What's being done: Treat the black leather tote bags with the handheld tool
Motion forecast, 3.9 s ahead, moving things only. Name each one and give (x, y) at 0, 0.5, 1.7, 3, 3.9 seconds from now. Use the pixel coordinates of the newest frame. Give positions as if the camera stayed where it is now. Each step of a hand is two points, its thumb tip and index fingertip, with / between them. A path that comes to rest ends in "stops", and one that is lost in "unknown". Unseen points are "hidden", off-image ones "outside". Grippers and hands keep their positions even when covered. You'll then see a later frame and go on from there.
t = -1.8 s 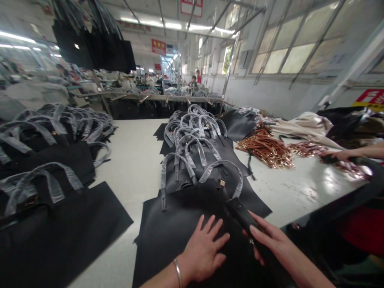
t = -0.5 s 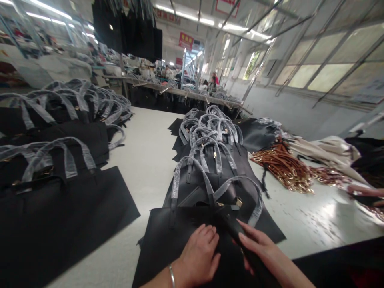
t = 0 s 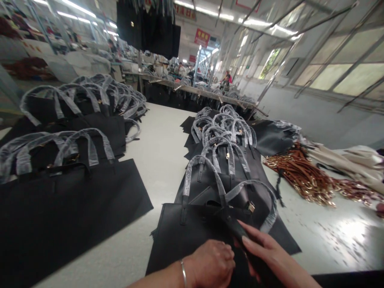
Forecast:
black handheld nozzle tool with hose: (247, 245) (209, 229) (221, 224) (227, 263) (204, 256)
black leather tote bag with wrapped handle: (203, 252) (203, 252) (203, 252) (206, 278) (205, 270)
right hand: (241, 235)/(234, 221) (199, 219)/(193, 211) (213, 216)/(216, 204) (227, 260)/(222, 232) (197, 257)/(195, 228)

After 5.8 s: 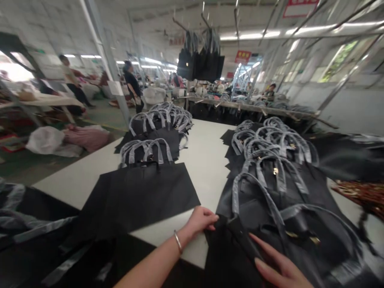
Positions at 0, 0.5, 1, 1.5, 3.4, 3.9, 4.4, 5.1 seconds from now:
black handheld nozzle tool with hose: hidden (245, 246) (253, 243) (252, 241) hidden hidden outside outside
black leather tote bag with wrapped handle: (255, 264) (255, 270) (252, 270) (251, 272) hidden (239, 214) (291, 276) outside
left hand: (223, 220)/(218, 223) (221, 229)/(223, 230) (218, 230)/(218, 222) (218, 233)/(221, 225) unknown

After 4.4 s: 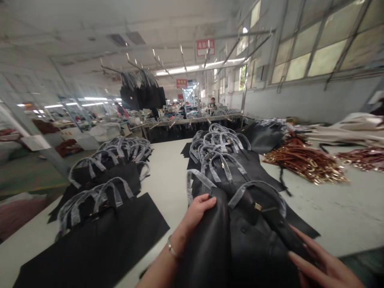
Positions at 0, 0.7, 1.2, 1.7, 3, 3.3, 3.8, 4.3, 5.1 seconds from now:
black handheld nozzle tool with hose: (295, 246) (273, 275) (261, 255) (270, 238) (252, 266) (243, 268) (227, 272) (231, 256) (247, 266)
black leather tote bag with wrapped handle: (225, 248) outside (242, 286) (247, 281) outside outside outside outside outside
left hand: (216, 199)/(217, 203) (227, 243)/(224, 229) (227, 226)/(226, 225) (226, 226)/(226, 225) (222, 227)/(225, 224) (224, 227)/(226, 224) (225, 228)/(225, 225) (218, 229)/(221, 221) (222, 255)/(227, 253)
right hand: (288, 247)/(290, 228) (266, 269)/(259, 252) (250, 251)/(243, 240) (256, 230)/(257, 220) (247, 264)/(243, 246) (234, 268)/(229, 253) (221, 274)/(217, 253) (228, 261)/(229, 242) (246, 264)/(243, 249)

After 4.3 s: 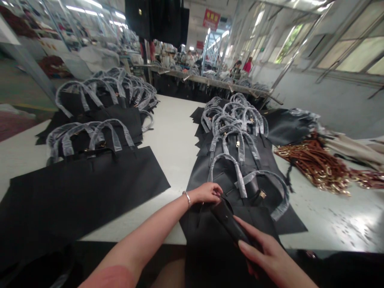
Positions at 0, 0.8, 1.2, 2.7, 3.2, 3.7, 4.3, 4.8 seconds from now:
black handheld nozzle tool with hose: (236, 232) (250, 244) (254, 244) hidden hidden hidden (256, 213) (242, 193)
black leather tote bag with wrapped handle: (231, 250) (229, 250) (230, 251) (231, 245) (226, 220) (107, 196) (118, 192) (118, 192)
left hand: (218, 201)/(222, 195) (226, 229)/(228, 226) (231, 230)/(233, 227) (215, 216)/(213, 210) (220, 208)/(212, 195) (139, 150)/(131, 142) (221, 214)/(223, 200) (224, 213)/(224, 200)
right hand: (236, 239)/(233, 218) (256, 247)/(244, 227) (263, 244)/(250, 226) unknown

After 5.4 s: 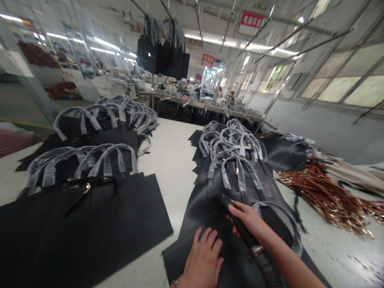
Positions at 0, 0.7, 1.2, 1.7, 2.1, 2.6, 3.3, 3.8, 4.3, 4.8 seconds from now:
black handheld nozzle tool with hose: (240, 223) (248, 239) (259, 249) outside outside outside outside outside outside outside
black leather tote bag with wrapped handle: (225, 260) (222, 266) (220, 285) outside outside outside outside outside outside outside
left hand: (222, 257)/(223, 242) (220, 223)/(225, 214) (202, 234)/(206, 222) (171, 269)/(173, 245) outside/(170, 257) outside/(206, 277) outside/(215, 273) (211, 273)/(209, 251) (206, 220)/(204, 213) (186, 232)/(188, 230)
right hand: (229, 206)/(226, 203) (241, 228)/(238, 218) (251, 242)/(249, 226) outside/(219, 286) (227, 279)/(226, 255) outside outside/(250, 285) outside outside outside

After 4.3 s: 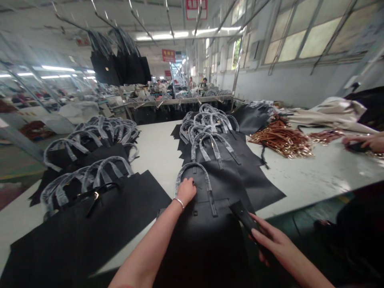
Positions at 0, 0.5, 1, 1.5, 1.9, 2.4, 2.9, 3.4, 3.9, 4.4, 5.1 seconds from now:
black handheld nozzle tool with hose: (253, 228) (241, 230) (219, 231) (212, 229) (220, 213) (213, 231) (215, 226) (217, 225) (213, 229) (219, 227) (215, 220)
black leather tote bag with wrapped handle: (201, 248) (194, 253) (194, 255) (194, 252) (192, 254) (189, 257) (191, 254) (190, 254) (191, 253) (193, 254) (195, 251)
left hand: (194, 185)/(193, 182) (180, 195)/(181, 195) (185, 207)/(181, 207) (183, 209)/(183, 208) (181, 211)/(184, 218) (185, 220)/(189, 228) (183, 219)/(190, 224) (191, 227)/(192, 228) (196, 224)/(197, 221) stops
right hand: (251, 229)/(250, 215) (240, 236)/(237, 218) (214, 231)/(213, 216) (200, 221)/(199, 216) (212, 208)/(212, 198) (209, 226)/(207, 217) (210, 220)/(208, 212) (214, 221)/(214, 210) (210, 227)/(211, 215) (214, 222)/(215, 213) (208, 215)/(209, 206)

